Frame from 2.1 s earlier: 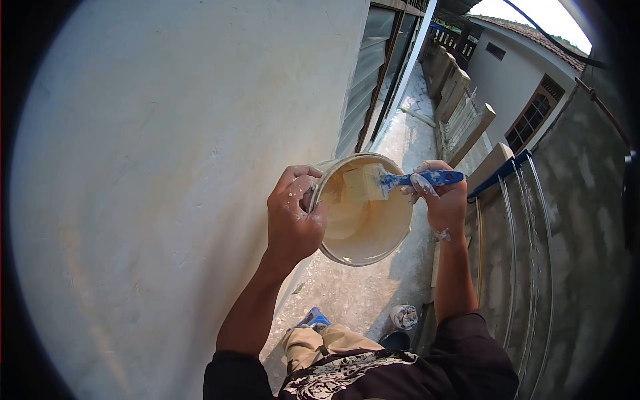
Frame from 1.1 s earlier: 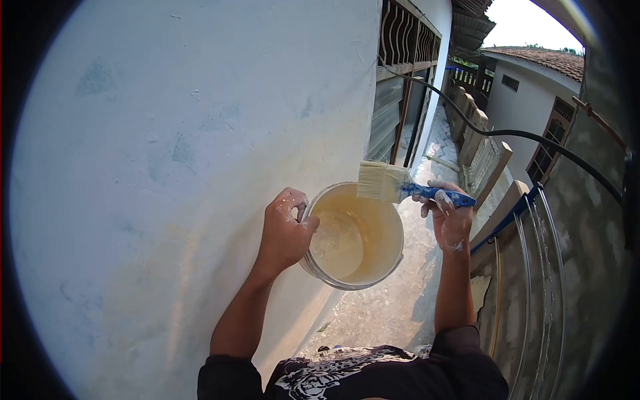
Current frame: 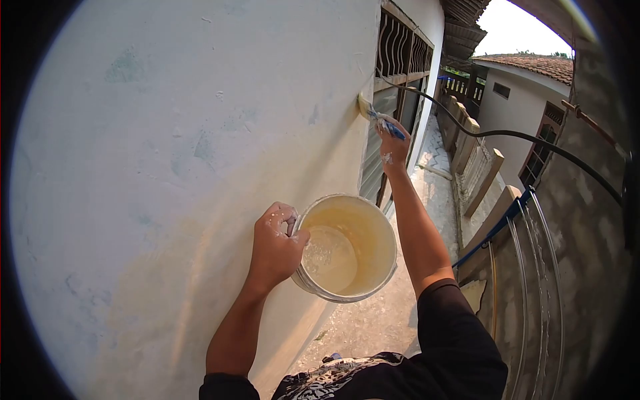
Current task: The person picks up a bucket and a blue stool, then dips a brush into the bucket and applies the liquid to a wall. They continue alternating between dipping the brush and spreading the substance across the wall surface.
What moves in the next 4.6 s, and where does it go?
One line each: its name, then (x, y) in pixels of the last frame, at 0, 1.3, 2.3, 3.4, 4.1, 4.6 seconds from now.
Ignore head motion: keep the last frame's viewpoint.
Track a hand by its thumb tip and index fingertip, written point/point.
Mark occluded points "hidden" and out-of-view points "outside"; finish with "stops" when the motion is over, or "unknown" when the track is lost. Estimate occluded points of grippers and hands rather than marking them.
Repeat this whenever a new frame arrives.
blue-handled paintbrush: (379, 118) (391, 90) (369, 154) (366, 165) (395, 106) (379, 97)
left hand: (301, 234)/(289, 230) (303, 223)/(294, 216) (301, 221)/(294, 214) (297, 227)/(291, 220) (297, 215)/(287, 208) (291, 211)/(280, 207)
right hand: (381, 126)/(381, 118) (401, 92)/(400, 92) (382, 151)/(380, 151) (370, 159)/(368, 158) (391, 107)/(392, 102) (395, 102)/(395, 95)

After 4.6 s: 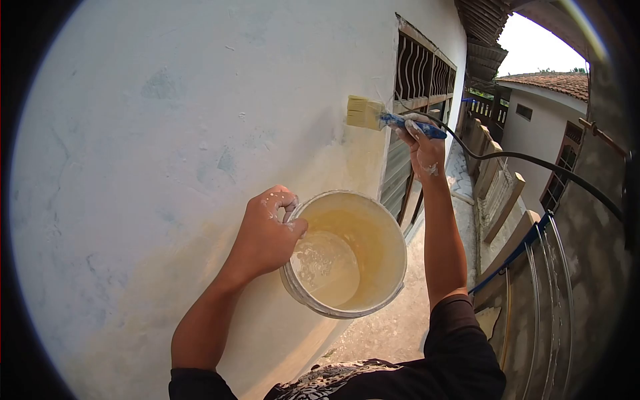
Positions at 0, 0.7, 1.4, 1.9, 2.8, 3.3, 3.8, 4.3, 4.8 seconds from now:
white plastic paint bucket: (344, 254) (342, 249) (342, 252) (333, 255) (254, 362) outside outside outside outside
blue-handled paintbrush: (390, 120) (388, 119) (390, 123) (377, 113) (279, 292) (212, 395) outside outside outside
left hand: (297, 223)/(287, 219) (294, 216)/(286, 215) (292, 224)/(286, 219) (282, 231)/(278, 225) (210, 372)/(201, 363) outside outside outside unknown
right hand: (405, 125)/(405, 118) (397, 123)/(398, 116) (392, 125)/(392, 119) (384, 116)/(384, 109) (304, 291)/(289, 277) (228, 392)/(214, 390) outside outside (167, 394)/(158, 385)

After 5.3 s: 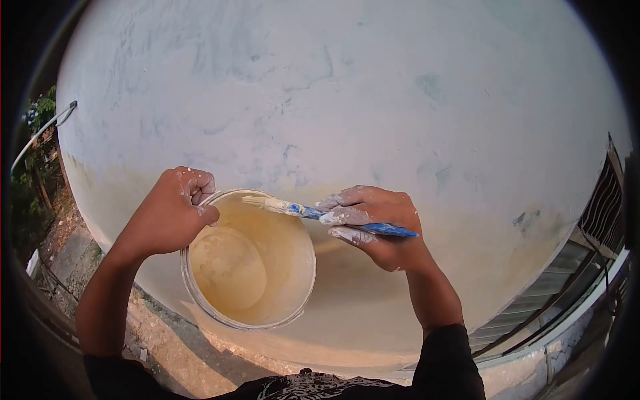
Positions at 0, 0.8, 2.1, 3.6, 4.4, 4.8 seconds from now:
white plastic paint bucket: (248, 259) (343, 259) (350, 259) (365, 272) (344, 269) (275, 272)
blue-handled paintbrush: (320, 215) (471, 237) (550, 185) (506, 221) (476, 201) (493, 200)
left hand: (208, 217)/(188, 205) (328, 198)/(312, 185) (333, 210)/(314, 192) (346, 223)/(326, 203) (318, 218)/(300, 201) (244, 231)/(225, 218)
right hand: (335, 236)/(331, 218) (471, 262)/(469, 253) (542, 202)/(548, 192) (497, 243)/(501, 231) (465, 224)/(470, 209) (492, 213)/(500, 201)

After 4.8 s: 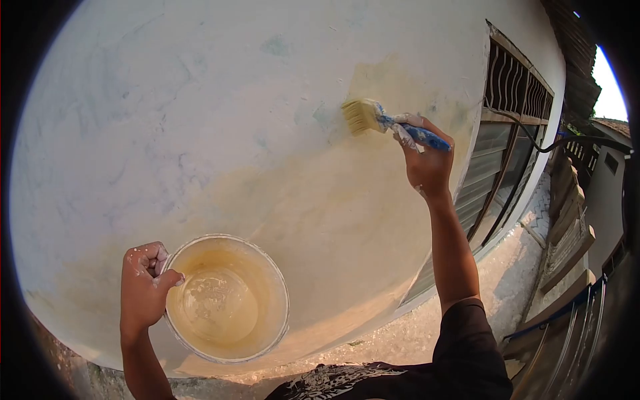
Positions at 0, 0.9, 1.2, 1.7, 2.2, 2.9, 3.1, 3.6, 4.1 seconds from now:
white plastic paint bucket: (226, 298) (207, 299) (200, 301) (201, 306) (202, 310) (160, 337) (155, 339) (166, 350) (176, 352)
blue-handled paintbrush: (391, 123) (364, 89) (280, 208) (345, 111) (274, 253) (182, 335) (179, 343) (177, 332) (182, 347)
left hand: (178, 276)/(155, 275) (162, 284)/(144, 286) (160, 283)/(143, 286) unknown
right hand: (396, 135)/(398, 121) (357, 114)/(354, 99) (295, 222)/(282, 214) (347, 143)/(338, 129) (289, 268)/(276, 262) (197, 339)/(184, 334) (195, 347)/(180, 345) (184, 333)/(175, 330) (193, 349)/(177, 348)

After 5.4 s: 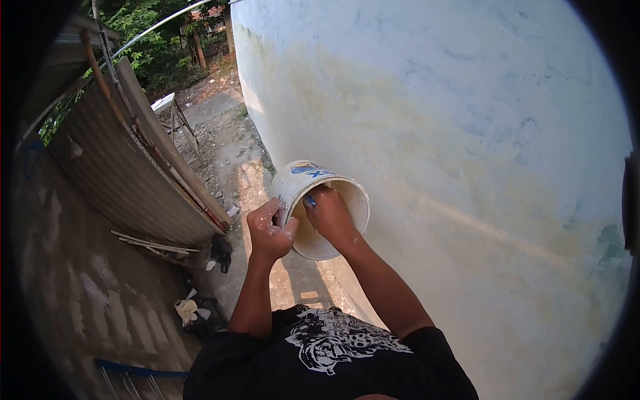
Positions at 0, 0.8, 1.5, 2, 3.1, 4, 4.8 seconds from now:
white plastic paint bucket: (319, 208) (351, 177) (458, 119) (447, 120) (425, 136) (403, 162) (406, 176)
blue-handled paintbrush: (309, 201) (443, 136) (603, 127) hidden (595, 210) hidden (582, 235)
left hand: (290, 219)/(278, 217) (319, 136)/(300, 130) (429, 37)/(411, 25) (421, 39)/(402, 28) (405, 60)/(384, 40) (386, 94)/(368, 71) (385, 117)/(369, 103)
right hand: (309, 202)/(306, 190) (459, 135)/(459, 129) (608, 165)/(607, 136) unknown

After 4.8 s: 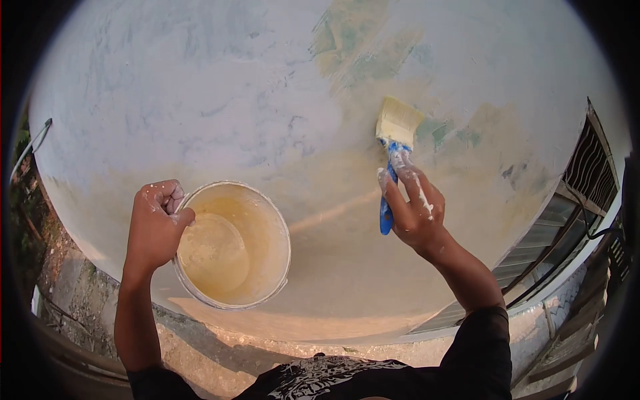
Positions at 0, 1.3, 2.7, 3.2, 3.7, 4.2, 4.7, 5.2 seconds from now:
white plastic paint bucket: (230, 245) (220, 237) (210, 243) (210, 243) (204, 250) (203, 245) (203, 240) (203, 233)
blue-handled paintbrush: (395, 158) (322, 74) (311, 28) (240, 140) (243, 74) (245, 66) (235, 153) outside
left hand: (184, 214)/(166, 215) (172, 224)/(157, 227) (164, 234)/(152, 241) (163, 235)/(151, 241) (158, 246)/(147, 253) (159, 239)/(147, 248) (159, 233)/(149, 241) (158, 229)/(147, 236)
right hand: (391, 185)/(388, 176) (328, 99)/(316, 87) (310, 39)/(302, 30) (245, 149)/(236, 143) (244, 95)/(242, 90) (252, 69)/(244, 66) (244, 164)/(241, 157) (303, 2)/(304, 3)

